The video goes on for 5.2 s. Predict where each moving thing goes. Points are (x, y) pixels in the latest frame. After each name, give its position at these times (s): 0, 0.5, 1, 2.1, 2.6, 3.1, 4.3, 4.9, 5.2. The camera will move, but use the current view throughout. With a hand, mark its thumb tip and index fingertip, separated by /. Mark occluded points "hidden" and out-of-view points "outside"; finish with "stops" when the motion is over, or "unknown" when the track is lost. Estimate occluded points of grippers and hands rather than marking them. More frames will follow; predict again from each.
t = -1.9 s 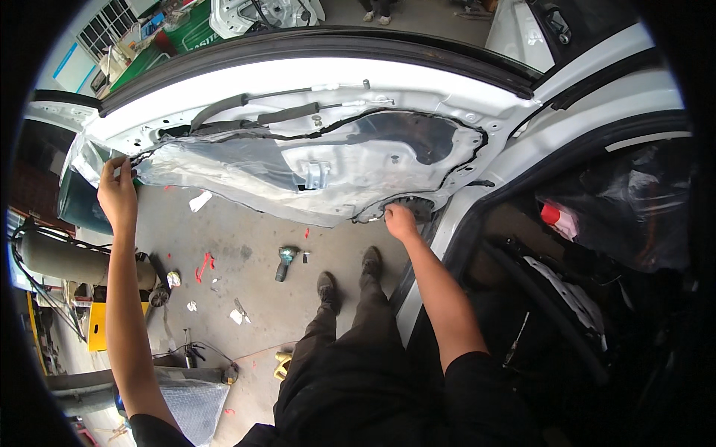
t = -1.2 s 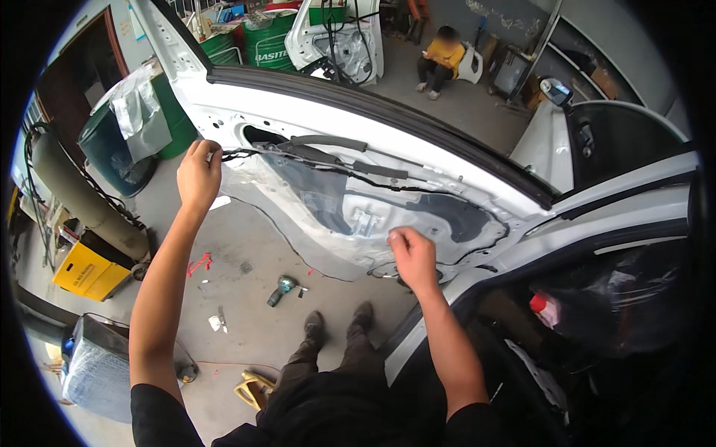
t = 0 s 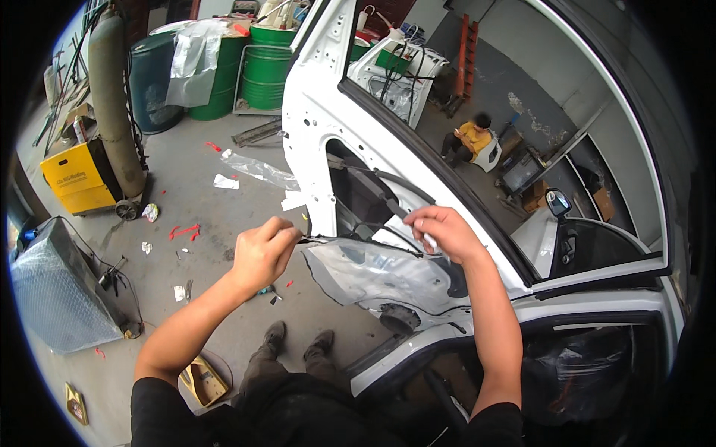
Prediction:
clear plastic door vapor barrier with black sealant edge: (375, 272) (346, 269) (350, 259) (344, 272) (373, 274) (378, 271) (377, 271) (381, 260) (385, 259)
door latch cable with gray foam sleeve: (401, 212) (378, 180) (383, 179) (430, 201) stops
left hand: (294, 237)/(295, 232) (302, 208)/(303, 202) (309, 175)/(309, 167) (309, 198)/(309, 192) (302, 199)/(301, 194) (307, 206)/(305, 201) (306, 215)/(313, 192) (285, 220)/(276, 208) (291, 220)/(285, 201)
right hand: (418, 225)/(406, 223) (392, 165)/(382, 172) (397, 134)/(389, 148) (457, 210)/(454, 207) (311, 277)/(322, 241) (307, 262)/(310, 242) (294, 262)/(305, 230) (293, 259)/(307, 221) (301, 252)/(312, 220)

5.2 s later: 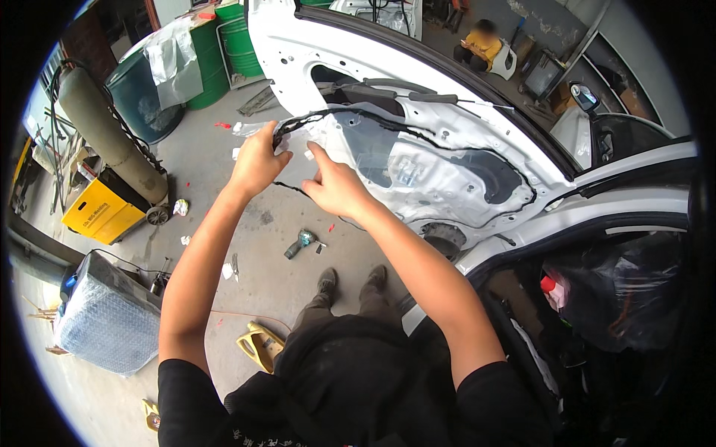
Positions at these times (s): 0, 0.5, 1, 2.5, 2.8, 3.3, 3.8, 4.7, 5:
clear plastic door vapor barrier with black sealant edge: (401, 170) (386, 175) (374, 175) (380, 186) (379, 185) (380, 186) (384, 184) (369, 204) (363, 202)
door latch cable with gray foam sleeve: (397, 84) (397, 84) (397, 84) (366, 90) (366, 91) (348, 97) (377, 106) (294, 105) (283, 121)
door latch cable with gray foam sleeve: (432, 97) (432, 102) (431, 115) hidden hidden hidden (430, 121) stops
left hand: (289, 155)/(278, 138) (286, 164)/(274, 151) (287, 167)/(276, 157) (308, 218)/(312, 210) (306, 220)/(310, 211) (305, 220)/(308, 212) (300, 198)/(298, 189) (313, 213)/(318, 201) (315, 222)/(325, 215)
right hand: (308, 184)/(313, 149) (458, 115)/(459, 106) (440, 126)/(443, 119) (375, 88)/(379, 93) (378, 90)/(382, 94) (343, 99)/(355, 97) (421, 142)/(415, 135) (299, 133)/(306, 134) (294, 155)/(302, 157)

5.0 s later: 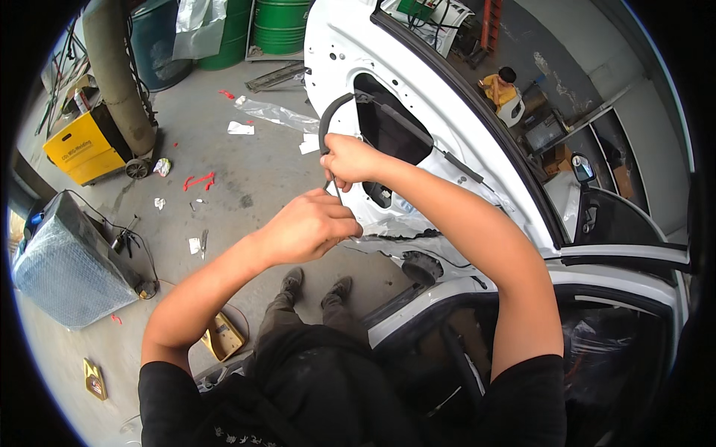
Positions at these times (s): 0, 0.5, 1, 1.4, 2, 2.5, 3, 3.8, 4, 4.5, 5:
clear plastic door vapor barrier with black sealant edge: (394, 232) (387, 232) (405, 224) (405, 215) (398, 227) (393, 234) (386, 246) (391, 236) stops
door latch cable with gray foam sleeve: (326, 121) (326, 124) (336, 111) (336, 115) (336, 120) (328, 109) (335, 154) (347, 150) (351, 146) (330, 130) (347, 159)
left hand: (339, 239)/(352, 234) (344, 222)/(344, 210) (317, 188)/(324, 164) (315, 154)/(314, 143) (319, 186)/(335, 176) (323, 215)/(332, 202) (322, 265)/(333, 257) (308, 234)/(323, 220) (310, 238)/(324, 231) (326, 251)/(332, 242) (320, 237)/(326, 226)
right hand: (324, 158)/(330, 163) (335, 163)/(332, 174) (330, 92)/(327, 99) (331, 94)/(329, 102) (327, 110)/(326, 120) (327, 149)/(326, 139) (332, 215)/(323, 219) (344, 222)/(339, 225) (337, 204)/(341, 211) (306, 170)/(319, 187) (318, 213)/(336, 219)

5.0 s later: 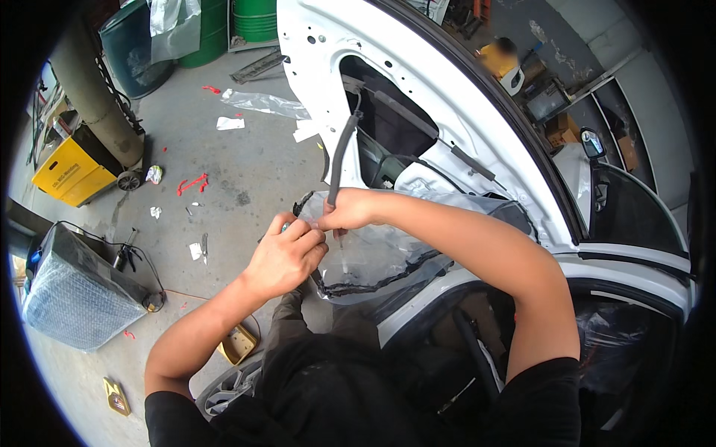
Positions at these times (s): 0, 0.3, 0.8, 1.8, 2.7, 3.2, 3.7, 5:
clear plastic door vapor barrier with black sealant edge: (397, 251) (405, 249) (428, 235) (430, 252) (435, 256) (448, 232) (457, 230) (452, 225)
door latch cable with gray foam sleeve: (339, 159) (375, 162) (381, 179) (381, 179) (381, 179) (374, 181) (390, 185) (415, 176)
door latch cable with gray foam sleeve: (472, 163) (472, 163) (472, 163) (428, 157) (408, 176) (383, 206) (403, 210) (429, 199)
left hand: (316, 258)/(321, 246) (326, 259)/(332, 250) (343, 247)/(350, 238) (353, 264)/(361, 256) (359, 272)/(367, 265) (358, 253)/(372, 248) (373, 239)/(394, 234) (397, 176)/(413, 169)
right hand: (311, 227)/(332, 230) (346, 209)/(354, 224) (397, 163)/(407, 167) (413, 166)/(409, 176) (399, 183)/(396, 194) (375, 213)/(376, 228) (436, 281)/(442, 295) (439, 249)/(440, 254)

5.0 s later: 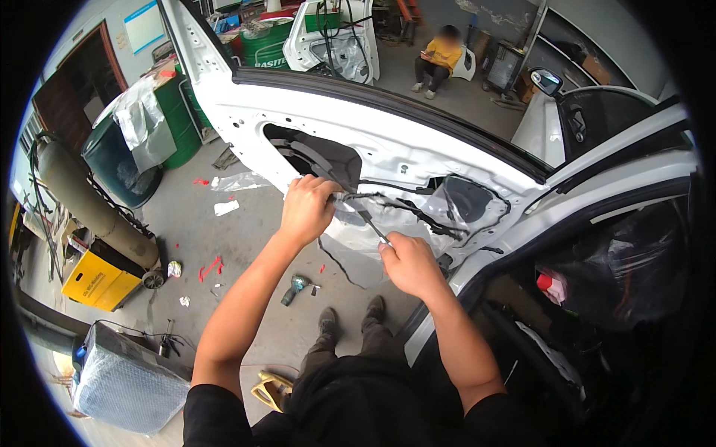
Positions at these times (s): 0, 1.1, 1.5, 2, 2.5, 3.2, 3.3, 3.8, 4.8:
clear plastic door vapor barrier with black sealant edge: (392, 223) (375, 203) (380, 196) (385, 199) (386, 194) (369, 188) (373, 189) (379, 194) (363, 186)
door latch cable with gray foam sleeve: (341, 197) (333, 186) (334, 189) (337, 183) (323, 188) (320, 176) (327, 181) (334, 177) (340, 139)
door latch cable with gray foam sleeve: (360, 210) (352, 207) (350, 208) (350, 200) (338, 200) (336, 194) (346, 201) (377, 181) (372, 149)
left hand: (326, 203)/(336, 192) (306, 169)/(296, 165) (296, 158)/(286, 155) (316, 160)/(305, 158) (290, 147)/(281, 149) (287, 146)/(277, 152) (288, 149)/(276, 155) (278, 146)/(268, 152) (289, 157)/(270, 141)
right hand: (382, 248)/(389, 253) (367, 229)/(369, 222) (368, 227)/(367, 215) (339, 199)/(341, 204) (330, 206)/(339, 202) (334, 196)/(327, 198) (346, 210)/(338, 211) (388, 190)/(376, 199) (360, 140)/(349, 141)

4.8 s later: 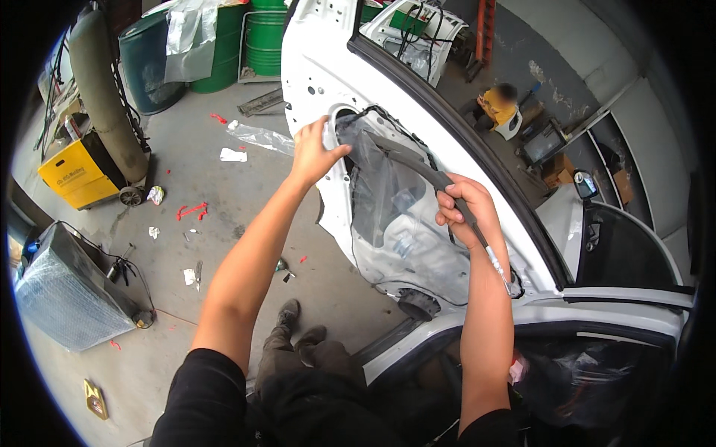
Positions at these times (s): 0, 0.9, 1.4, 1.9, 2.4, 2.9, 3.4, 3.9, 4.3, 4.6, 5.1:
clear plastic door vapor barrier with black sealant edge: (408, 218) (406, 214) (410, 209) (412, 221) (400, 213) (398, 199) (410, 222) (417, 219) (421, 222) stops
door latch cable with gray foam sleeve: (423, 170) (411, 176) (374, 202) (353, 206) (354, 189) (362, 199) (354, 183) (365, 207) stops
door latch cable with gray foam sleeve: (461, 205) (444, 211) (389, 243) (360, 249) (354, 230) (365, 239) (354, 231) (376, 260) stops
left hand: (347, 152)/(333, 124) (336, 186)/(332, 190) (330, 153)/(313, 115) (324, 152)/(315, 146) (330, 134)/(322, 127) (332, 135)/(330, 123) (321, 131)/(313, 129) (318, 126)/(316, 124) (316, 126)/(311, 112) (344, 127)/(344, 148) (350, 117)/(354, 125)
right hand: (450, 187)/(434, 179) (435, 197)/(418, 188) (376, 244)/(372, 232) (347, 260)/(348, 252) (342, 213)/(346, 215) (350, 228)/(373, 216) (347, 213)/(357, 206) (417, 176)/(396, 190) (414, 179)/(400, 178) stops

